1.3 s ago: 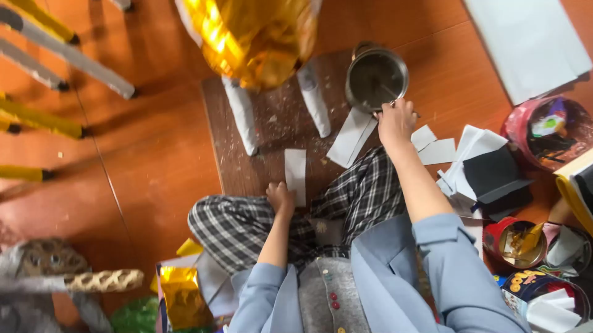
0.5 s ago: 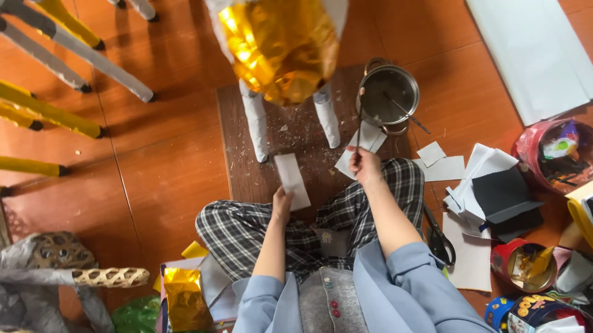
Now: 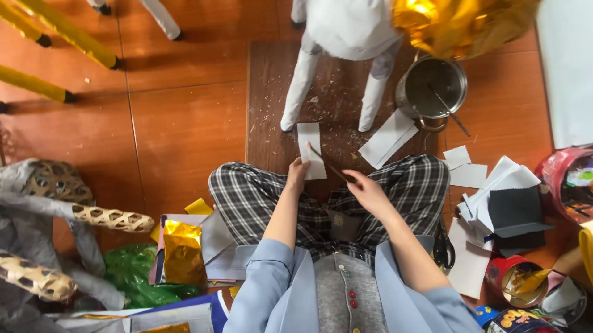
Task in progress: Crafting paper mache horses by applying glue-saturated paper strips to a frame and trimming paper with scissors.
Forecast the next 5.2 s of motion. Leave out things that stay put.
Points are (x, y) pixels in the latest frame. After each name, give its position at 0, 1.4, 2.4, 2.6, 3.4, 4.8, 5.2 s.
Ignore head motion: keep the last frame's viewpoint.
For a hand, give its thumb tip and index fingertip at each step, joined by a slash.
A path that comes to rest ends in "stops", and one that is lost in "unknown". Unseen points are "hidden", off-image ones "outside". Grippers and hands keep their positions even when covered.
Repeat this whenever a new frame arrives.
white paper strip: (311, 150) (309, 148) (318, 143) (328, 125) (334, 123) (371, 170) (467, 87)
thin glue stick: (329, 165) (315, 144) (342, 146) (356, 140) (409, 118) hidden hidden
left hand: (310, 161)/(312, 156) (306, 158)/(314, 156) (314, 144)/(322, 143) (321, 123)/(328, 121) (325, 123)/(335, 117) (354, 183)/(358, 135) (336, 125)/(355, 99)
right hand: (348, 184)/(343, 173) (335, 167)/(327, 148) (355, 173)/(353, 157) (372, 201)/(370, 185) (427, 148)/(428, 140) (405, 156)/(403, 156) outside

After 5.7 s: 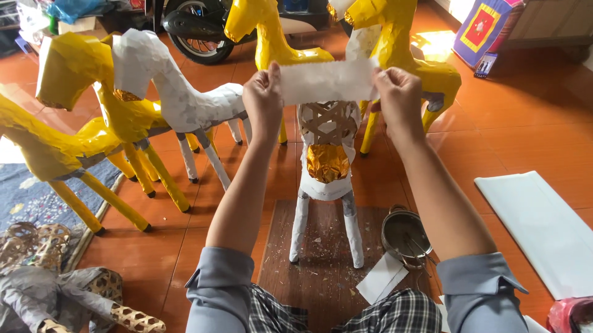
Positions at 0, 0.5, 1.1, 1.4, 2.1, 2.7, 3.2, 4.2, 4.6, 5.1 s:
white paper strip: hidden hidden hidden hidden hidden (381, 259) (383, 260) (333, 284) (320, 280) (319, 283)
thin glue stick: hidden hidden hidden hidden hidden (413, 240) (413, 240) (394, 245) (385, 251) (350, 267)
left hand: (274, 62)/(281, 86) (286, 77)/(290, 91) (295, 86)/(301, 93) (297, 93)/(299, 84) (258, 148)/(271, 133) (301, 291)/(308, 291) (309, 292)/(315, 293) (319, 288)/(316, 288) (315, 284)/(314, 283) (319, 293)/(319, 287)
right hand: (377, 68)/(372, 84) (362, 82)/(355, 73) (356, 90)/(349, 83) (366, 97)/(348, 84) (396, 154)/(387, 135) (354, 277)/(366, 268) (362, 272)/(363, 277) (398, 263)/(401, 261) (383, 258)/(373, 256) (383, 292)/(374, 289)

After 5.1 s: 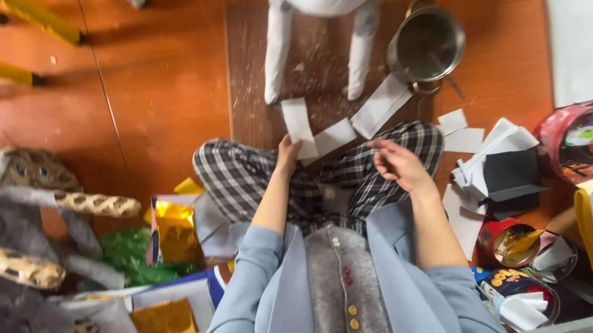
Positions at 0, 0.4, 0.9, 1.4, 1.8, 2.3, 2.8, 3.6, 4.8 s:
white paper strip: (299, 128) (298, 134) (302, 129) (298, 126) (299, 130) (299, 129) (300, 130) (295, 124) (328, 142)
thin glue stick: (339, 111) (304, 129) (329, 143) (325, 177) (316, 151) (305, 121) (320, 124) (391, 119) (459, 103)
left hand: (301, 139)/(300, 131) (300, 144)/(299, 137) (297, 142)/(302, 135) (296, 142)/(297, 131) (297, 143)/(298, 133) (297, 142)/(300, 131) (299, 143)/(301, 132) (291, 134)/(296, 124) (313, 145)/(306, 112)
right hand: (383, 149)/(371, 144) (324, 147)/(315, 135) (345, 171)/(340, 154) (343, 197)/(335, 181) (333, 153)/(325, 136) (322, 142)/(320, 140) (335, 145)/(329, 130) (407, 130)/(410, 124) (347, 146)/(346, 144)

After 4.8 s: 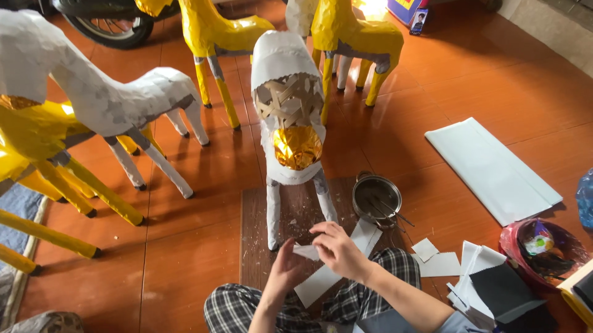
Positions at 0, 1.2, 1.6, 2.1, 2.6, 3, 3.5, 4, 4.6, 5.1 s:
white paper strip: (308, 252) (282, 89) (288, 90) (282, 92) (285, 89) (283, 81) stops
thin glue stick: (380, 212) (380, 212) (380, 212) (380, 212) (380, 212) (380, 212) (380, 212) (380, 212) (380, 212) (366, 210)
left hand: (301, 262)/(293, 239) (221, 81)/(230, 110) (239, 80)/(251, 91) (242, 85)/(242, 77) (238, 96)/(246, 66) (218, 119)/(223, 97) (130, 231)/(126, 204) (150, 241)/(147, 224) (222, 312)/(226, 310) (312, 285)/(297, 269)
right hand: (318, 249)/(318, 247) (326, 77)/(324, 94) (324, 79)/(320, 87) (323, 81)/(315, 77) (331, 81)/(307, 60) (361, 100)/(343, 79) (488, 169)/(483, 143) (477, 200)/(460, 183) (302, 275)/(307, 276) (362, 230)/(358, 223)

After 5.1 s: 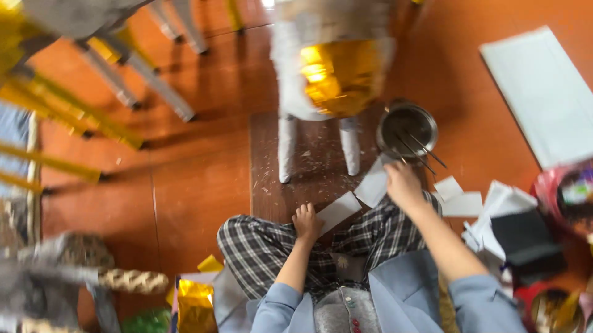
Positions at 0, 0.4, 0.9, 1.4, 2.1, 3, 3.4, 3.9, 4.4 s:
white paper strip: (337, 212) (328, 203) (310, 197) (312, 200) (318, 200) (315, 197) (313, 192) stops
thin glue stick: (398, 154) (416, 132) (390, 152) (394, 165) (328, 202) (314, 189) (348, 177) (378, 164) (406, 152)
left hand: (326, 221)/(313, 205) (324, 211)/(320, 206) (311, 206)/(315, 203) (312, 210)/(314, 205) (311, 209)/(316, 206) (309, 206)/(316, 201) (308, 200)/(314, 196) (309, 196)/(317, 191) (314, 203)/(298, 183)
right hand: (390, 175)/(386, 167) (419, 153)/(421, 142) (383, 171)/(387, 163) (398, 193)/(385, 192) (345, 217)/(336, 206) (335, 206)/(323, 192) (365, 200)/(363, 188) (394, 152)/(390, 153) (343, 194)/(342, 193)

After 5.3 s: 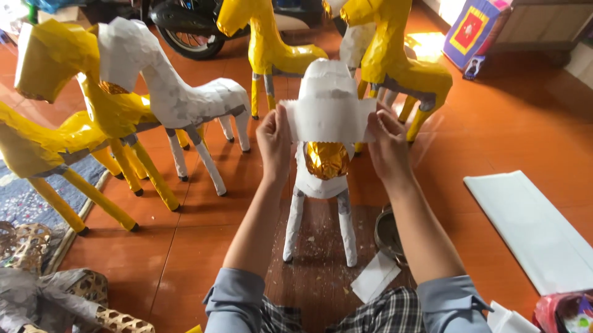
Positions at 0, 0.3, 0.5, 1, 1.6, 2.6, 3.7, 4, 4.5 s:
left hand: (279, 105)/(289, 127) (288, 107)/(299, 114) (291, 106)/(300, 113) (284, 116)/(283, 91) (286, 120)/(293, 96) outside outside outside outside
right hand: (373, 116)/(369, 130) (370, 117)/(358, 107) (369, 118)/(360, 119) (378, 121)/(378, 93) (360, 130)/(359, 108) (356, 270)/(351, 268) (351, 275)/(348, 274) (356, 279)/(352, 277) (348, 283)/(344, 281)

